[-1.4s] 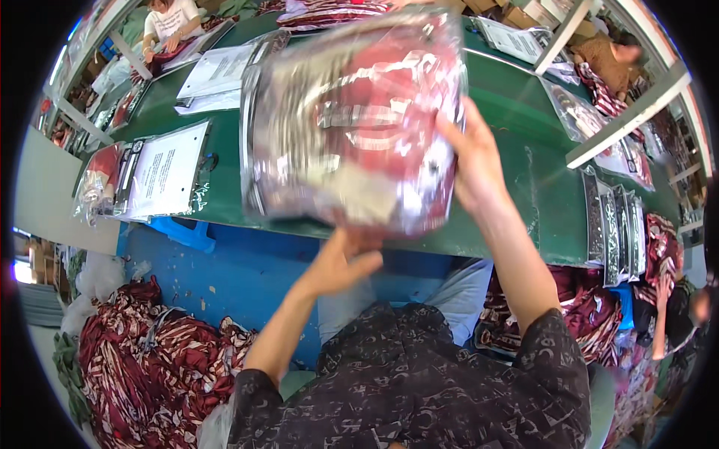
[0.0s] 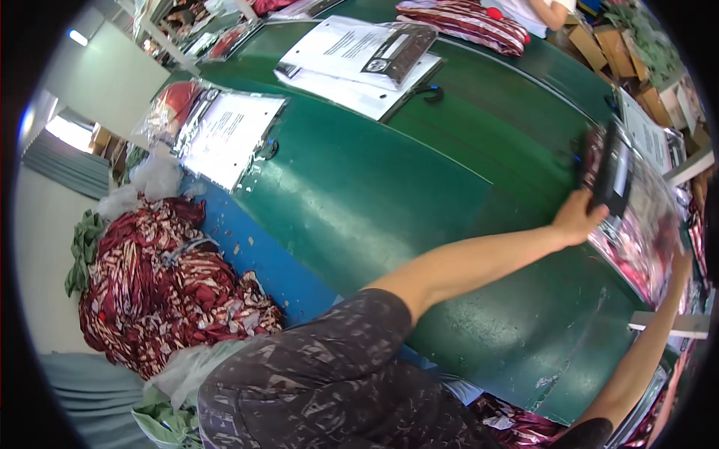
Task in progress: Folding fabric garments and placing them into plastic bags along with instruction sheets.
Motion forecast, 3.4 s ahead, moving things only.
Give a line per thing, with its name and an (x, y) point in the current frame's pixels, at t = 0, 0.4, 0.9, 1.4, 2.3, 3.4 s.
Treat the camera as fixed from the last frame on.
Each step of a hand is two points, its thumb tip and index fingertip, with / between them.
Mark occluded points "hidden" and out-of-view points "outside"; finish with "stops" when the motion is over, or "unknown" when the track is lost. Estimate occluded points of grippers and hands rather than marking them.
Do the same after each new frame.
red patterned garment in clear plastic bag: (635, 208) (666, 232) (668, 246) stops
stack of plastic bags with white instruction sheets: (357, 59) (357, 59) (392, 61) (393, 65) (405, 274) (246, 130)
left hand: (597, 209)/(591, 202) (503, 167)/(506, 164) (285, 72)/(279, 82) (314, 59)/(322, 60) (362, 165)/(368, 165) (212, 151)/(207, 146)
right hand: (659, 222)/(657, 229) (611, 197)/(616, 186) (425, 76)/(434, 81) (390, 64)/(407, 71) (505, 223)/(510, 204) (496, 262)/(506, 244)

